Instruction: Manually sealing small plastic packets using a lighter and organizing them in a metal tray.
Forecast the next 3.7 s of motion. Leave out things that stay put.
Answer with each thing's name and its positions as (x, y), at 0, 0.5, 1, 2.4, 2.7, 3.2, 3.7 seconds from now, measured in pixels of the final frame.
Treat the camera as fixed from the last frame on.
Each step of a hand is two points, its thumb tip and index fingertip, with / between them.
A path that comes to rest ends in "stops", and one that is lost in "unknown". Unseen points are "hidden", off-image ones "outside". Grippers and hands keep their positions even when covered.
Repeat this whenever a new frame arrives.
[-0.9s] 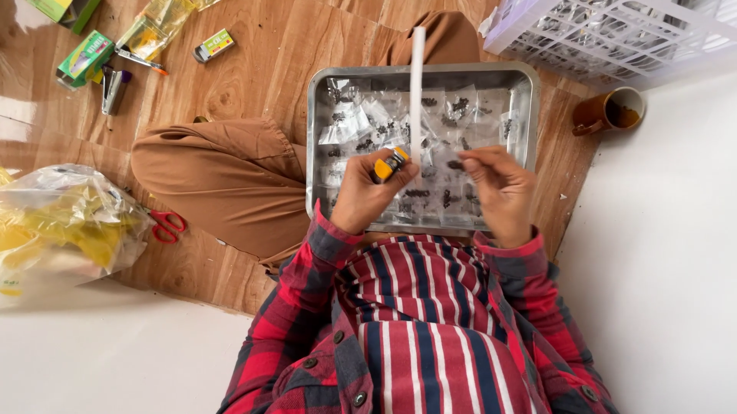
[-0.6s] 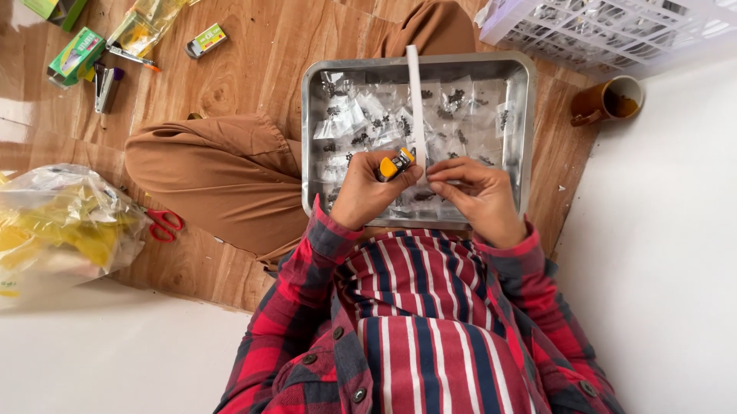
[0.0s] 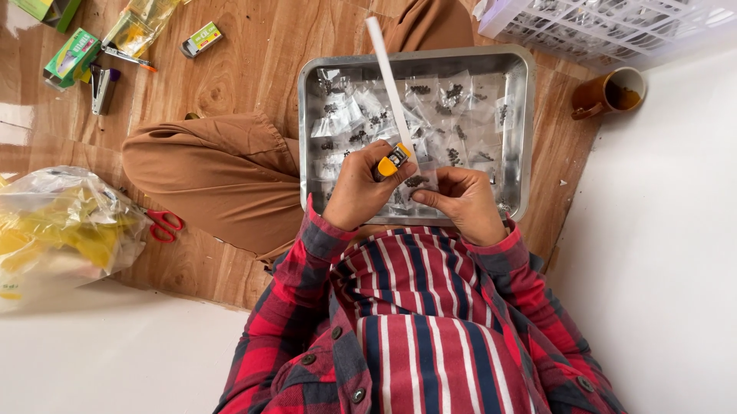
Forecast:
yellow and metal stapler: (391, 162) (397, 166) (386, 166) (382, 148) (358, 149) (343, 154) (359, 156)
long white strip: (390, 90) (394, 87) (414, 99) (400, 102) (381, 90) (370, 83) (403, 60)
small clear packet of dark bits: (418, 181) (424, 177) (418, 177) (423, 171) (384, 177) (371, 178) hidden
small clear packet of dark bits: (503, 113) (503, 113) (503, 113) (503, 113) (503, 113) (510, 116) (498, 137)
left hand: (414, 163)/(399, 177) (416, 169)/(404, 177) (394, 183)/(390, 140) (412, 172)/(399, 157) (394, 159)/(382, 155) (377, 157)/(368, 161) (400, 166)/(401, 160)
right hand: (411, 195)/(418, 182) (411, 182)/(415, 179) (418, 176)/(422, 174) (412, 176)/(413, 166) (446, 164)/(456, 151) (504, 111)/(519, 111) (480, 130)/(490, 128)

